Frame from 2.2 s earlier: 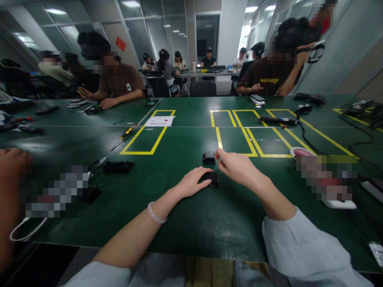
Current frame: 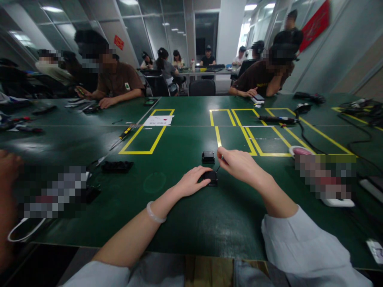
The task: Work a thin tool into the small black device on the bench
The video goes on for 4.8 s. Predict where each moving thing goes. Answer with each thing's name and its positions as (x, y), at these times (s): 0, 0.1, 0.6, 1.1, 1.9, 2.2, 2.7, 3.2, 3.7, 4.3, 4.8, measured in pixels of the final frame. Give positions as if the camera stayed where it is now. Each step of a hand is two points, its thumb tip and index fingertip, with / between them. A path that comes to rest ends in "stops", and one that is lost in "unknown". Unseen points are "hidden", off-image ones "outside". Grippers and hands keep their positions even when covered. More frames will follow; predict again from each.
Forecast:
thin screwdriver: (220, 163) (220, 163) (220, 163) (216, 161) (212, 166) (212, 166) (211, 166) (210, 165) (210, 166) (213, 167) (213, 166)
left hand: (210, 180)/(213, 172) (210, 180)/(213, 172) (210, 184)/(212, 169) (209, 184)/(211, 169) (213, 186)/(213, 172) (214, 186)/(214, 173) (214, 186)/(214, 173) (214, 186)/(214, 172) (214, 186)/(214, 173) (217, 187)/(217, 173) (218, 187)/(217, 173)
right hand: (221, 159)/(220, 158) (221, 158)/(220, 158) (221, 157)/(221, 157) (215, 159)/(215, 158) (210, 162)/(212, 162) (210, 162)/(213, 162) (210, 164)/(211, 162) (210, 165)/(209, 162) (210, 164)/(210, 162) (211, 161)/(214, 161) (212, 162)/(214, 161)

